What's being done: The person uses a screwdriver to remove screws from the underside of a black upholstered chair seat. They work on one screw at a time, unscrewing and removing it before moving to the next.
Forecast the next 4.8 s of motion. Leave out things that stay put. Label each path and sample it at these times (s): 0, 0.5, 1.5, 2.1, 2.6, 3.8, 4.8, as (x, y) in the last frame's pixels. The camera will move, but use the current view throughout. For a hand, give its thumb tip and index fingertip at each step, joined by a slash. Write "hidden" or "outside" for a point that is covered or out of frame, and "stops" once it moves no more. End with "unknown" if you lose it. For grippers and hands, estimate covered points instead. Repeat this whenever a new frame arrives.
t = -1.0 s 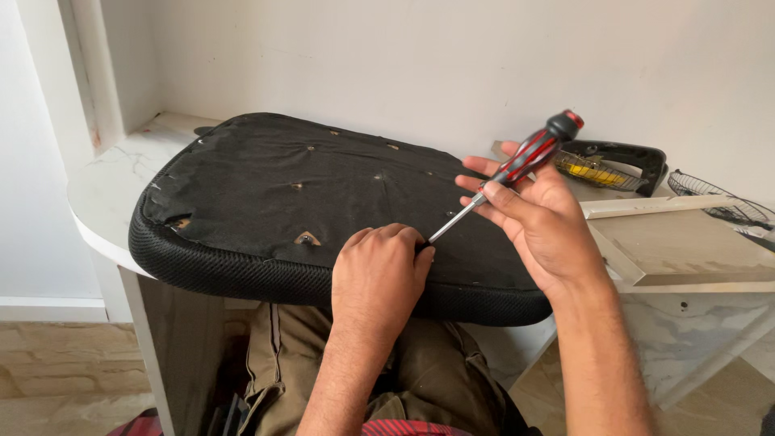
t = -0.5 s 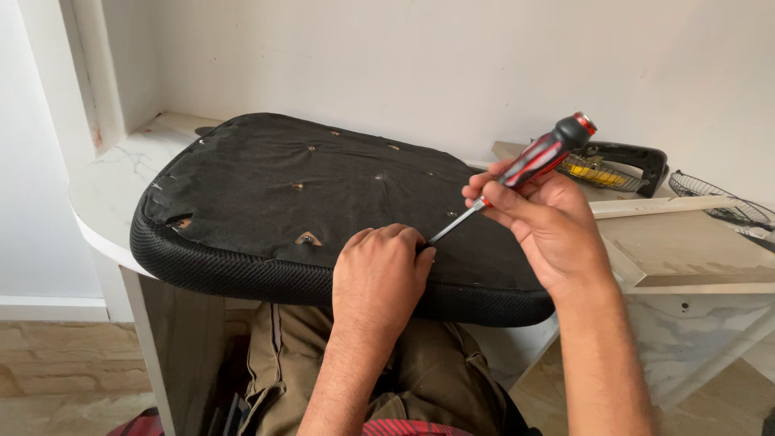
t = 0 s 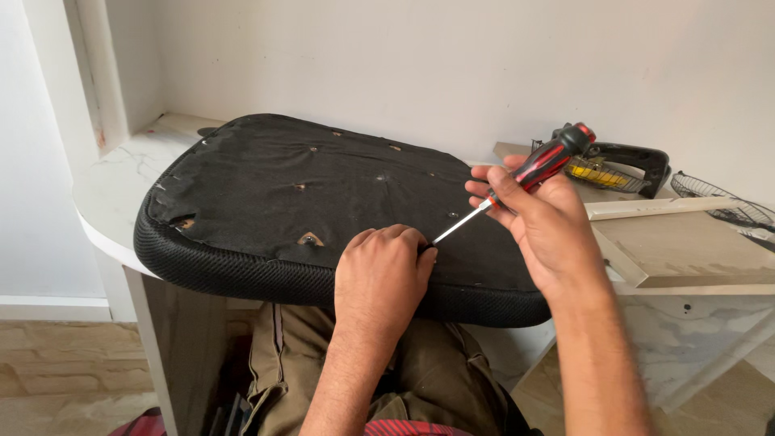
right hand: (502, 174)/(507, 160) (495, 193)/(499, 161) (496, 190)/(502, 160) (494, 183)/(502, 172) (503, 199)/(503, 166) (493, 190)/(494, 174) (499, 195)/(498, 173)

